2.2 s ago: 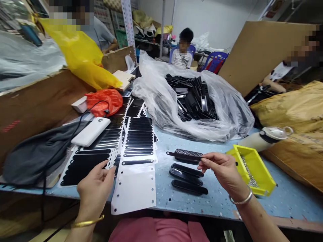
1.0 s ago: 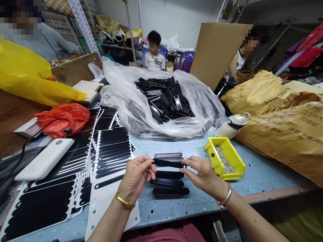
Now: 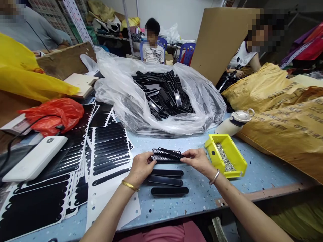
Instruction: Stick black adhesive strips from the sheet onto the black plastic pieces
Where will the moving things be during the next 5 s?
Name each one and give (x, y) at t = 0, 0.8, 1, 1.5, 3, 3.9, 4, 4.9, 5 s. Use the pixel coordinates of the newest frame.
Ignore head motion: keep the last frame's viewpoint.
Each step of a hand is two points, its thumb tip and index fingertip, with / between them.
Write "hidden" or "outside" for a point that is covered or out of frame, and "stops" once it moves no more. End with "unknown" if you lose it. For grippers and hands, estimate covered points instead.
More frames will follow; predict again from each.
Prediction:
black adhesive strip: (168, 156) (165, 163) stops
black textured plastic piece: (167, 159) (166, 165) stops
right hand: (180, 159)/(180, 157) (176, 165)/(176, 163) (177, 165)/(176, 163) stops

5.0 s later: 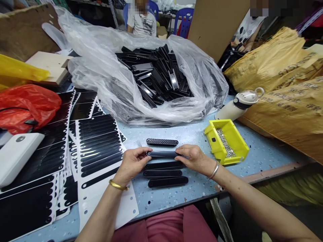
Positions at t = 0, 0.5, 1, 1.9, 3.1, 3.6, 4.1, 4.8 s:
left hand: (152, 156)/(153, 151) (152, 157)/(153, 151) (153, 152)/(153, 151) (153, 152)/(153, 151) (154, 152)/(153, 151) (144, 153)/(145, 146) (63, 188)/(63, 183) (69, 215)/(68, 205)
right hand: (175, 158)/(174, 155) (176, 158)/(175, 157) (175, 157)/(173, 152) (176, 158)/(174, 152) (178, 153)/(175, 153) (175, 149)/(180, 158) (124, 189)/(124, 183) (131, 171)/(133, 171)

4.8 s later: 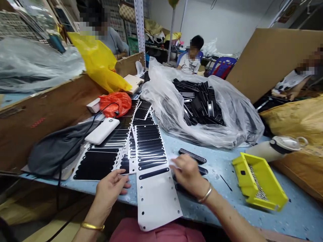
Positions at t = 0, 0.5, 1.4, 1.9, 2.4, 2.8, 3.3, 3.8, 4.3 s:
black adhesive strip: (154, 173) (157, 173) (186, 154) (194, 160) (198, 159) (196, 152) (194, 151) (192, 155) (191, 155)
white backing sheet of black strips: (153, 169) (157, 170) (138, 166) (139, 162) stops
left hand: (131, 175)/(125, 171) (144, 179)/(144, 179) (121, 170)/(121, 170) (184, 154)/(182, 162) (189, 148)/(185, 153) (192, 142)/(188, 147) (185, 144)/(182, 151) (182, 151)/(184, 148) (182, 151)/(183, 148)
right hand: (171, 165)/(170, 166) (182, 166)/(179, 168) (200, 149)/(198, 146) (214, 171)/(211, 168) (221, 173)/(216, 167) (206, 158)/(204, 156) (205, 155)/(204, 155) (202, 158)/(200, 156) (200, 159)/(200, 159)

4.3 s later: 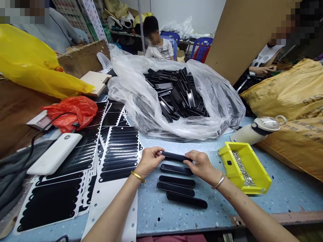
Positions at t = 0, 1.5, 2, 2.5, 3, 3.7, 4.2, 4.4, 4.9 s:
left hand: (164, 156)/(166, 152) (166, 156)/(164, 150) (166, 156)/(164, 151) (166, 156)/(165, 152) (166, 151)/(165, 151) stops

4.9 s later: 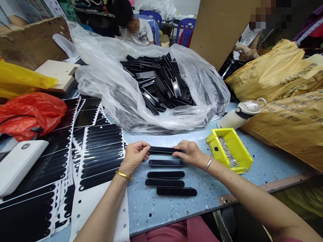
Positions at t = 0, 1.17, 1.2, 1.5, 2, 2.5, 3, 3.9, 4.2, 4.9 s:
black adhesive strip: (163, 151) (168, 150) (169, 150) (173, 153) (170, 154) stops
black textured plastic piece: (163, 152) (168, 152) (169, 151) (172, 154) (170, 155) stops
thin black pick tool: hidden (200, 160) (200, 161) (198, 160) (185, 157) (183, 157) (183, 157) (179, 156) (179, 155) (194, 151)
left hand: (152, 146)/(151, 147) (165, 151)/(166, 146) (168, 152)/(169, 146) (170, 154)/(172, 153) (172, 157)/(174, 155) stops
right hand: (173, 154)/(172, 149) (206, 163)/(201, 166) (207, 164)/(203, 167) (203, 160)/(200, 164) (185, 157)/(183, 160) (182, 156)/(181, 160) (181, 155)/(179, 160) (181, 155)/(179, 160) (180, 154)/(179, 159) (197, 150)/(197, 154)

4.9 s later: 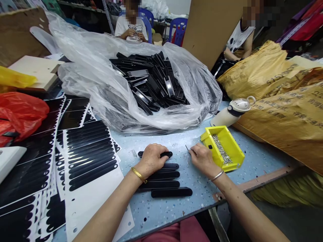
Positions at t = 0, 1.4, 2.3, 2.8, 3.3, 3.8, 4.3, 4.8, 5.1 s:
black adhesive strip: (164, 155) (155, 158) stops
black textured plastic piece: (164, 155) (155, 159) stops
left hand: (167, 156)/(170, 153) (146, 153)/(148, 154) (145, 152)/(148, 152) (145, 152)/(148, 153) (146, 152)/(148, 152) (146, 152)/(148, 152) (146, 153)/(148, 153) (146, 153)/(148, 155) (144, 152)/(146, 157)
right hand: (192, 149)/(192, 153) (167, 155)/(171, 158) (170, 159)/(174, 162) (171, 158)/(175, 161) (172, 158)/(175, 162) (173, 158)/(176, 161) (172, 156)/(176, 160) (175, 149)/(174, 153) (170, 153)/(171, 159)

